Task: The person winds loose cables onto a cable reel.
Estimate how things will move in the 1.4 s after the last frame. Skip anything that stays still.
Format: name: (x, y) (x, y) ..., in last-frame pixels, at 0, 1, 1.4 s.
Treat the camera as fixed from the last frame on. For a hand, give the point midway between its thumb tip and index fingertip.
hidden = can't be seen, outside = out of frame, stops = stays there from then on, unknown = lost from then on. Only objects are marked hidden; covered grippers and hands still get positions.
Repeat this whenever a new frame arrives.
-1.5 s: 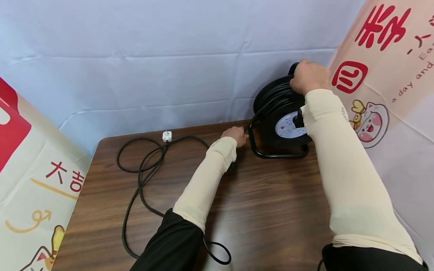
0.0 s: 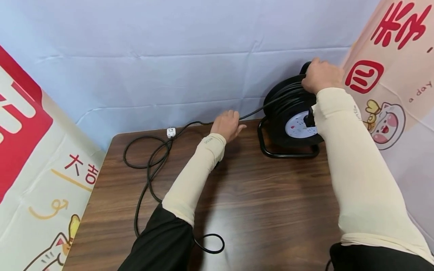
black cable with white plug: (203, 123) (185, 108) (183, 110)
left hand: (244, 124) (225, 110) (223, 111)

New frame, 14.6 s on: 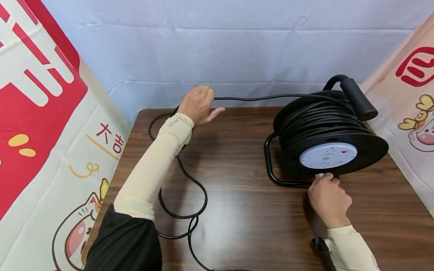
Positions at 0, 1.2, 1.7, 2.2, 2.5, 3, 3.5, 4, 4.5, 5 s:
black cable with white plug: (218, 99) (220, 97) (222, 97) (216, 95) (219, 95) (224, 95) (226, 96) (223, 94) (227, 94) (220, 93)
left hand: (222, 104) (223, 103) (225, 103) (219, 100) (220, 97) (223, 96) (226, 95) (221, 93) (226, 94) (221, 95)
right hand: (329, 178) (325, 179) (321, 179) (325, 179) (323, 180) (318, 180) (316, 181) stops

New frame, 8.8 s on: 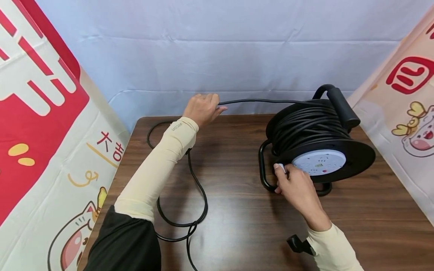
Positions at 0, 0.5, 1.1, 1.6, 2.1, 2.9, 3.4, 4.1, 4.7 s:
right hand: (282, 171) (282, 170) (283, 169) (287, 167) (291, 165) (305, 159) (314, 157) (329, 154) (336, 152)

